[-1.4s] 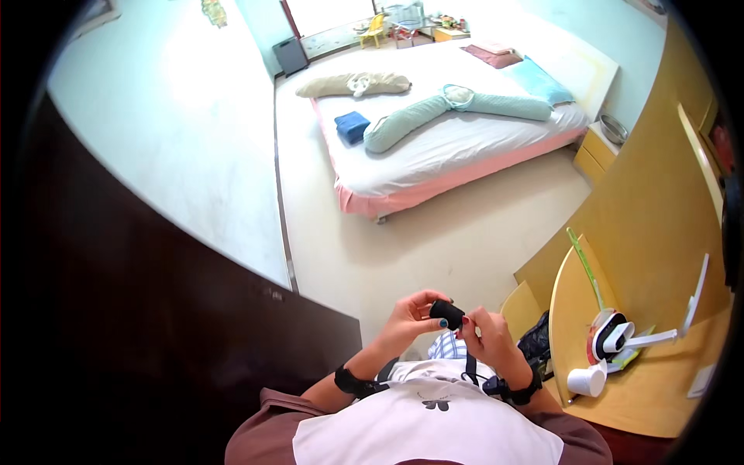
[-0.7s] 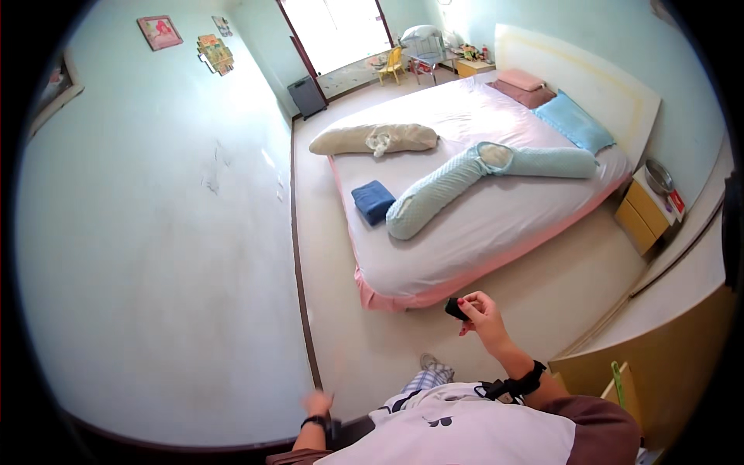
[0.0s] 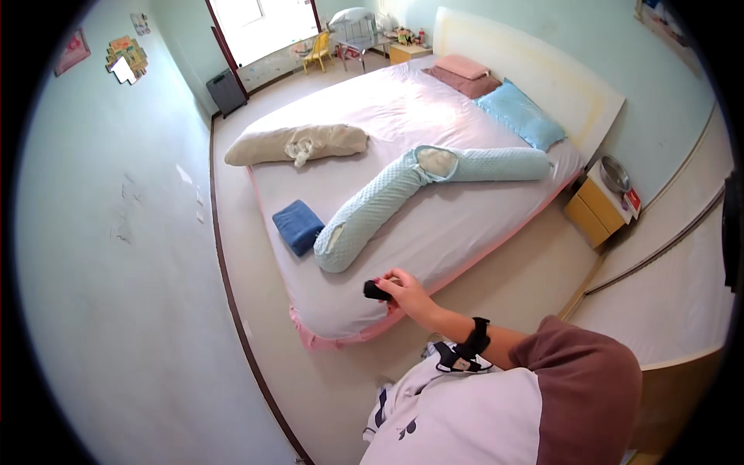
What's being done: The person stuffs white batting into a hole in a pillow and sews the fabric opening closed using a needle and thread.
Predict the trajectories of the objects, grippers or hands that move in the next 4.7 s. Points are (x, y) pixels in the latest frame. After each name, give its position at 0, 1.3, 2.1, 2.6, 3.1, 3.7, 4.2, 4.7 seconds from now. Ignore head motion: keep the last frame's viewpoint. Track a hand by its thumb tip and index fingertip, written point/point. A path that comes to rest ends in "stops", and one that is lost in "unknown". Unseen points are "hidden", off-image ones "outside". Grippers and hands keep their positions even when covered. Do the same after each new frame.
black thread spool: (377, 291) outside hidden (581, 440) (433, 352) (353, 279) (339, 239) (335, 242)
left hand: (328, 392)/(326, 395) (485, 346)/(491, 350) (503, 385)/(507, 385) (524, 413)/(537, 399) (422, 360)/(426, 337) (354, 286)/(348, 273) (342, 243)/(335, 238) (342, 244)/(332, 237)
right hand: (375, 278)/(377, 282) outside unknown

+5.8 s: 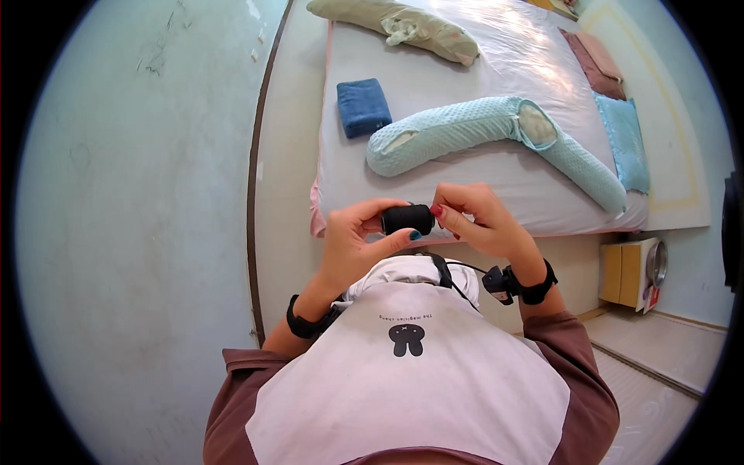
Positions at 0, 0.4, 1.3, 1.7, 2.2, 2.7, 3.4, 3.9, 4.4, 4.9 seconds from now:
black thread spool: (407, 220) (408, 218) (374, 194) (395, 222) (397, 235) (393, 234) (406, 177) (435, 167) (435, 167) hidden
sewing needle with thread: (435, 209) (438, 214) (445, 219) (461, 153) (552, 142) (644, 214) hidden hidden hidden hidden
left hand: (410, 233)/(406, 202) (410, 233)/(404, 199) (337, 187)/(365, 176) (381, 209)/(401, 190) (398, 235)/(406, 219) (406, 231)/(414, 224) (414, 174)/(410, 167) (504, 188)/(514, 196) (299, 183)/(307, 179) (150, 415)/(149, 414)
right hand: (434, 210)/(446, 217) (434, 218)/(447, 225) (441, 217)/(443, 221) (473, 144)/(463, 149) (557, 143)/(554, 145) (642, 219)/(636, 229) (670, 314)/(662, 319) (563, 205)/(558, 210) (347, 178)/(355, 191) (306, 184)/(319, 183)

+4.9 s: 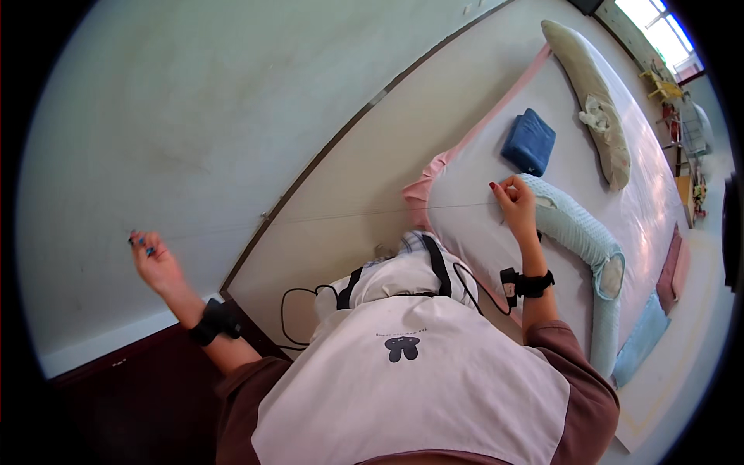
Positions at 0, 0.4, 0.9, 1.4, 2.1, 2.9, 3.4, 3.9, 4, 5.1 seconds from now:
sewing needle with thread: hidden hidden hidden hidden hidden hidden hidden (621, 136) (621, 134) (579, 148)
long beige pillow: (594, 99) (594, 99) (594, 99) (594, 99) (594, 99) (575, 89) (574, 86) (590, 94) (590, 94) (587, 86)
clump of white batting: (592, 115) (592, 115) (592, 115) (592, 115) (592, 115) (592, 115) (592, 115) (593, 118) (595, 116) (603, 102)
left hand: (135, 234)/(134, 232) (85, 221)/(86, 222) outside outside (562, 27)/(564, 34) (567, 70)/(579, 72) (569, 54)/(578, 52) (587, 123)/(587, 124) (588, 120)/(588, 123) (586, 99)/(582, 100)
right hand: (494, 183)/(502, 192) (504, 146)/(513, 153) (515, 43)/(507, 44) outside (613, 93)/(614, 93) (657, 246)/(648, 248) (655, 167)/(654, 172) (618, 139)/(616, 142) (616, 135)/(615, 138) (581, 154)/(581, 159)

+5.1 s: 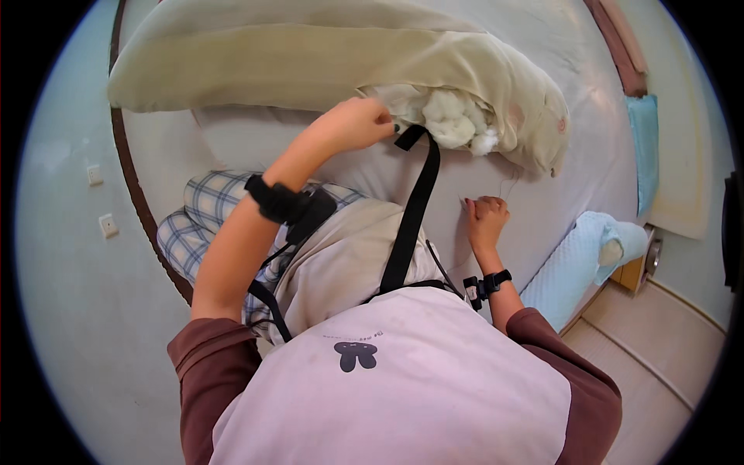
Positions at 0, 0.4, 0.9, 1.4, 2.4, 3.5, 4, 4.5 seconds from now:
long beige pillow: (343, 70) (301, 77) (301, 77) (301, 77) (339, 86) (282, 158) (275, 184) (281, 172)
clump of white batting: (449, 119) (449, 119) (449, 119) (449, 119) (437, 174) (350, 288) (260, 300) (315, 304)
left hand: (388, 127)/(379, 129) (262, 154)/(262, 154) (268, 156)/(270, 153) (267, 157)/(269, 155) (342, 184)/(341, 179) (329, 273)/(352, 249) (260, 271)/(256, 243) (306, 307)/(313, 285)
right hand: (471, 199)/(477, 203) (461, 303)/(461, 313) (448, 305)/(446, 316) (421, 321)/(418, 328) (494, 171)/(482, 158) (427, 132)/(455, 144) (389, 217)/(394, 213) (410, 160)/(417, 166)

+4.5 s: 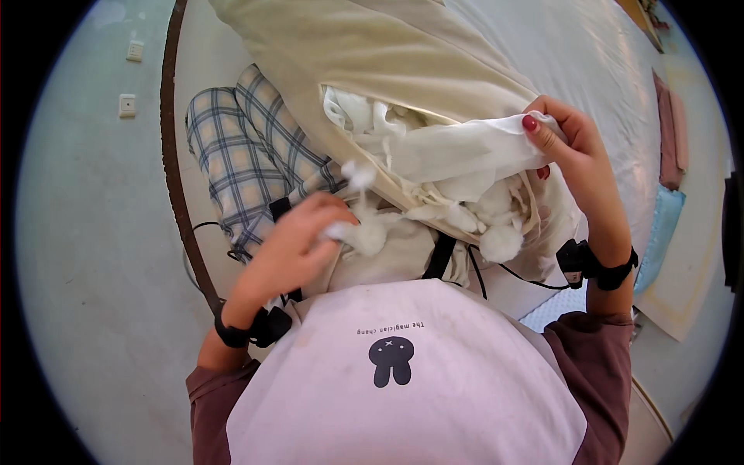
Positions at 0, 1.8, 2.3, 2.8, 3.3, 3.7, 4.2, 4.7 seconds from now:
long beige pillow: (389, 70) (384, 49) (391, 45) (385, 55) (394, 58) (388, 60) (395, 60) (403, 64)
left hand: (324, 239)/(346, 215) (424, 169)/(426, 150) (427, 166)/(436, 134) (366, 145)/(380, 122) (357, 216)/(361, 210) (402, 207)/(409, 188) (385, 199)/(403, 181) (401, 217)/(418, 205)
right hand: (522, 122)/(520, 133) (539, 154)/(529, 101) (518, 152)/(506, 119) (496, 186)/(505, 182) (448, 292)/(447, 286) (493, 193)/(488, 126) (491, 197)/(491, 169) (517, 158)/(518, 143)

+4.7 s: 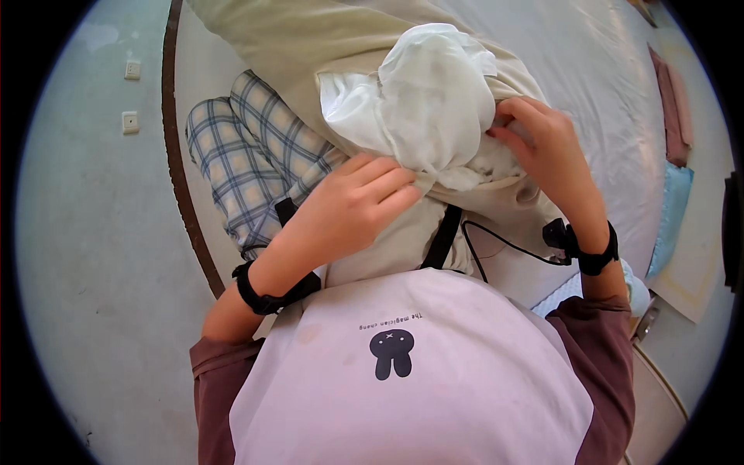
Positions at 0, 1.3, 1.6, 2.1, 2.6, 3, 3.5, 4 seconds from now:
long beige pillow: (372, 52) (411, 69) (406, 67) (375, 61) (365, 58) (345, 40) (340, 36) (334, 42)
left hand: (388, 203)/(403, 189) (435, 143)/(455, 121) (409, 134)/(414, 102) (422, 251)/(437, 240) (381, 234)/(387, 225) (359, 254)/(357, 253) (350, 241)/(354, 224) (349, 249)/(353, 240)
right hand: (501, 131)/(500, 114) (564, 155)/(561, 155) (545, 143)/(549, 162) (484, 243)/(443, 187) (487, 297)/(476, 290) (431, 99)/(405, 68) (464, 61)/(455, 48) (457, 69)/(431, 62)

